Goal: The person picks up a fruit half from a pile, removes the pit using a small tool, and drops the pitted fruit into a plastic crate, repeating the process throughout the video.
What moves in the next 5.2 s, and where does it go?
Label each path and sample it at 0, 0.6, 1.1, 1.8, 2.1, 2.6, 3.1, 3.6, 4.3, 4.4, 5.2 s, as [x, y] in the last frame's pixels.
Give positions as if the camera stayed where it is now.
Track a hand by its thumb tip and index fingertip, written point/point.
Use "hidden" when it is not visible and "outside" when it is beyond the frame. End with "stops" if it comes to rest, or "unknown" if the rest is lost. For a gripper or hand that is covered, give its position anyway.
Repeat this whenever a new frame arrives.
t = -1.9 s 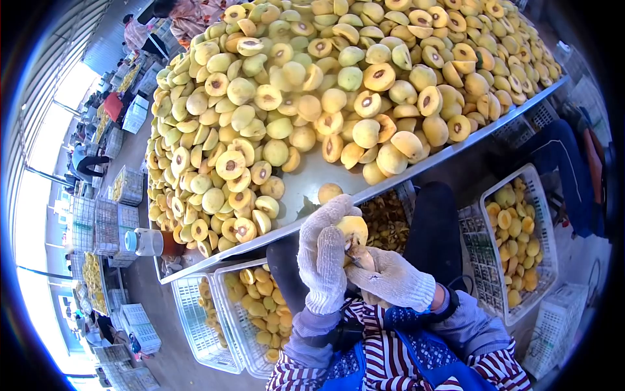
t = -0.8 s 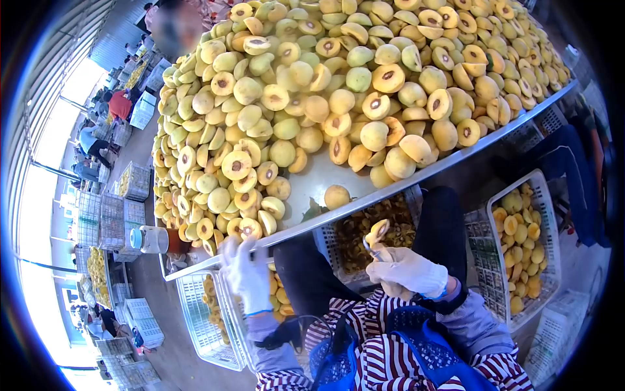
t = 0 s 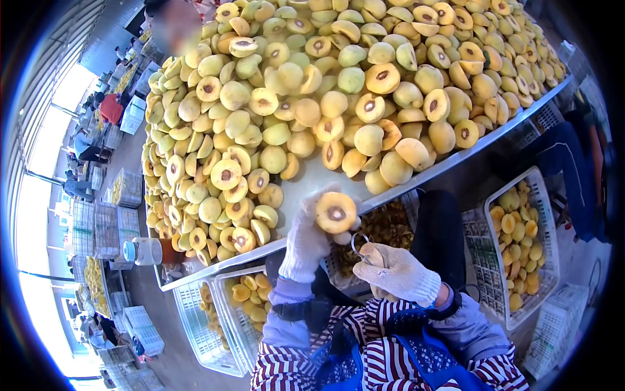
small pitting tool with metal loop: [367, 250] [371, 259] [371, 260] [379, 274] [384, 279] [381, 294] [378, 295] [382, 285] [402, 251] [404, 249] [378, 265]
yellow peach half: [335, 212] [357, 256] [351, 261] [382, 277] [395, 276] [393, 301] [390, 318] [267, 285] hidden hidden hidden
left hand: [305, 196]/[333, 186] [327, 227]/[363, 221] [305, 240]/[337, 210] [356, 264]/[358, 229] [373, 256]/[375, 229] [377, 270]/[392, 255] [369, 271]/[399, 255] [242, 263]/[254, 251] [412, 169]/[420, 162] [388, 176]/[394, 168] [325, 226]/[315, 205]
right hand: [356, 269]/[355, 266] [358, 278]/[361, 265] [358, 279]/[358, 266] [364, 295]/[373, 306] [366, 299]/[375, 315] [369, 308]/[371, 325] [379, 312]/[373, 327] [372, 312]/[380, 321] [390, 268]/[394, 284] [392, 265]/[397, 282] [368, 285]/[375, 268]

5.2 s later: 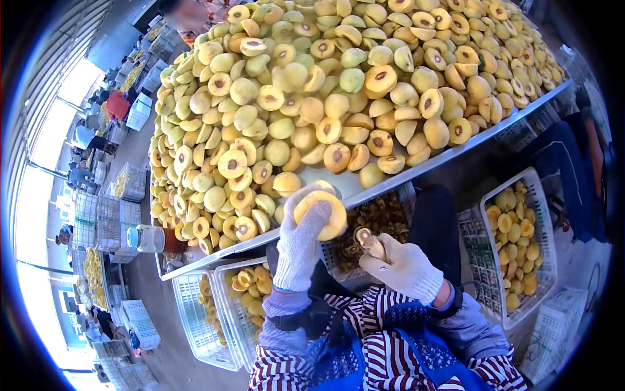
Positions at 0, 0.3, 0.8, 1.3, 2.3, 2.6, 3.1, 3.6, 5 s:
small pitting tool with metal loop: [373, 246] [370, 255] [374, 259] [373, 266] [381, 284] [379, 277] [375, 307] [380, 309] [367, 238]
yellow peach half: [320, 215] [344, 238] [366, 248] [345, 250] [383, 266] [382, 259] [364, 272] [385, 297] hidden
yellow peach half: [324, 188] [324, 188] [324, 188] [324, 188] [324, 188] [324, 188] [324, 188] [324, 188] [355, 220]
left hand: [323, 205]/[315, 188] [314, 220]/[342, 207] [350, 230]/[358, 212] [329, 244]/[336, 217] [388, 247]/[384, 236] [389, 241]/[378, 232] [389, 268]/[378, 246] [352, 270]/[398, 255] [335, 204]/[341, 192]
right hand: [362, 264]/[370, 251] [357, 273]/[369, 263] [364, 276]/[372, 265] [362, 285]/[367, 273] [368, 305]/[375, 317] [369, 299]/[375, 311] [377, 312]/[396, 330] [376, 328]/[376, 339] [353, 253]/[358, 251]

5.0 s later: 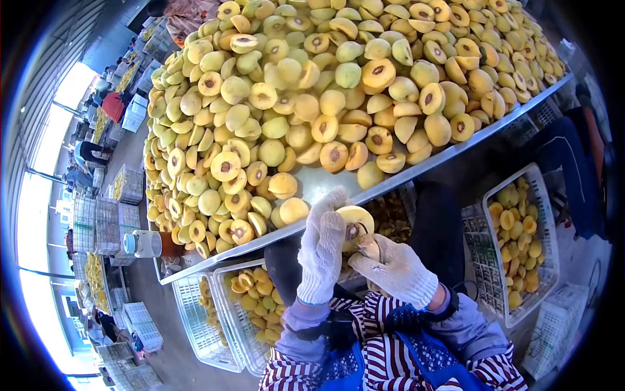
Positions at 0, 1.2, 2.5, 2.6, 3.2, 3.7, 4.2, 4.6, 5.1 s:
small pitting tool with metal loop: [366, 244] [390, 265] [367, 291] [374, 280] [358, 260] [364, 251] [364, 249] [363, 253] [364, 263]
yellow peach half: [353, 227] [395, 246] [341, 274] [280, 274] hidden hidden hidden hidden hidden
yellow peach half: [294, 210] [294, 210] [294, 210] [294, 210] [296, 206] [318, 188] [325, 225] [341, 233] [356, 240]
left hand: [331, 212]/[338, 196] [396, 225]/[397, 211] [314, 241]/[349, 233] [248, 257]/[270, 240] [307, 207]/[303, 197] [320, 183]/[316, 172] [332, 220]/[309, 196] [304, 217]/[332, 201] [335, 234]/[342, 213]
right hand: [352, 261]/[357, 257] [374, 283]/[387, 301] [369, 314]/[370, 324] [369, 300]/[375, 306] [346, 278]/[352, 278] [354, 271]/[358, 268] [355, 265]/[371, 255] [351, 272]/[357, 258] [349, 280]/[353, 280]

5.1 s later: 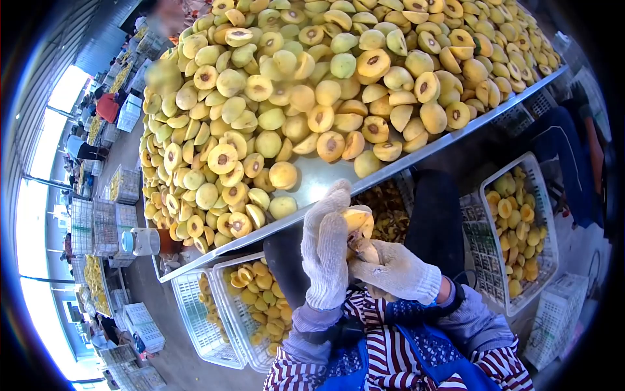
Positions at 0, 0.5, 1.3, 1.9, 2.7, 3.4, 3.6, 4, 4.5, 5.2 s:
small pitting tool with metal loop: [364, 249] [382, 254] [380, 263] [354, 232] [353, 228] [355, 232] [360, 237] [366, 262] [351, 250] [359, 225]
yellow peach half: [356, 225] [368, 229] [309, 242] hidden hidden hidden hidden hidden hidden hidden
yellow peach half: [283, 175] [283, 175] [283, 175] [286, 171] [272, 183] [341, 215] [355, 211] [372, 236] hidden hidden
yellow peach half: hidden hidden hidden hidden [303, 176] [303, 176] [303, 176] [303, 176] [303, 176] [347, 199]
left hand: [336, 218]/[342, 198] [377, 230]/[366, 202] [272, 216]/[312, 210] [299, 183]/[283, 163] [262, 174]/[261, 168] [316, 206]/[329, 189] [337, 198]/[342, 186] [345, 208]/[370, 197] [284, 206]/[268, 196] [323, 188]/[345, 179]
right hand: [350, 266]/[354, 267] [366, 279]/[374, 292] [378, 296]/[381, 299] [341, 252]/[345, 244] [342, 246]/[345, 238] [341, 250]/[345, 250] [347, 259]/[350, 270] [363, 287]/[353, 290] [344, 274]/[342, 267] [344, 243]/[347, 245]

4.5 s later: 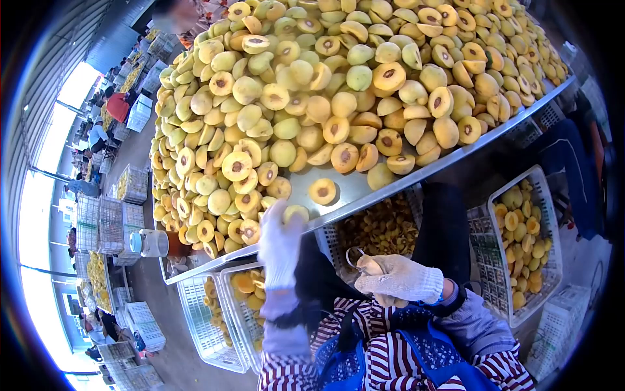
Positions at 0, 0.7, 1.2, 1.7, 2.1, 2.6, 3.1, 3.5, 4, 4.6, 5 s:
small pitting tool with metal loop: [364, 262] [373, 238] [375, 264] [372, 286] [351, 274] [361, 258] [383, 238] [379, 224] [375, 245] [368, 260] [370, 282]
yellow peach half: [323, 192] [368, 216] [380, 244] [375, 288] [322, 273] hidden hidden hidden hidden hidden hidden
yellow peach half: [336, 130] [336, 130] [336, 130] [336, 130] [336, 130] [336, 130] [336, 152] [351, 202] [345, 224] [361, 240] [370, 255]
left hand: [299, 216]/[282, 206] [341, 202]/[361, 192] [363, 224]/[373, 217] [351, 242]/[377, 237] [302, 237]/[330, 223] [259, 257]/[246, 249] [350, 165]/[338, 141] [351, 224]/[352, 191] [304, 218]/[341, 195] [338, 244]/[342, 208] [360, 254]/[365, 227]
right hand: [358, 284]/[354, 278] [359, 255]/[360, 257] [364, 287]/[377, 304] [364, 306]/[369, 311] [341, 301]/[349, 303] [354, 276]/[356, 268] [373, 253]/[373, 250] [364, 241]/[365, 234] [359, 263]/[361, 257] [350, 280]/[352, 279] [356, 304]/[366, 318]

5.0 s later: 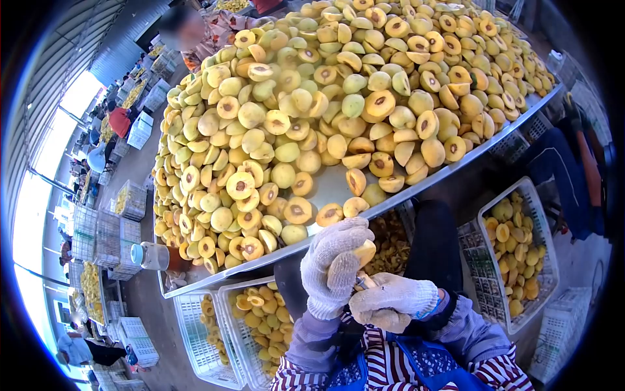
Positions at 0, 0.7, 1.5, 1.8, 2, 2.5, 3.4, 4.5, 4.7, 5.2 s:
small pitting tool with metal loop: [364, 282] [352, 285] [358, 255] [358, 255] [354, 257] [357, 268] [361, 258] [369, 269] [367, 268] [375, 265]
yellow peach half: [330, 215] [330, 215] [331, 233] [329, 244] [333, 250] [347, 251] [333, 254] [355, 248] [360, 250] [371, 259]
left hand: [354, 252]/[358, 232] [297, 254]/[289, 249] [329, 221]/[330, 208] [296, 227]/[328, 211] [301, 233]/[331, 218] [333, 230]/[338, 218] [338, 223]/[333, 221] [352, 248]/[341, 222] [352, 240]/[349, 219] [375, 241]/[365, 218]
right hand: [352, 301]/[362, 316] [346, 307]/[354, 313] [346, 270]/[342, 264] [345, 273]/[350, 270] [344, 273]/[351, 270] [342, 284]/[353, 295] [345, 270]/[345, 268] [351, 282]/[356, 295] [350, 284]/[360, 302] [360, 282]/[367, 302]

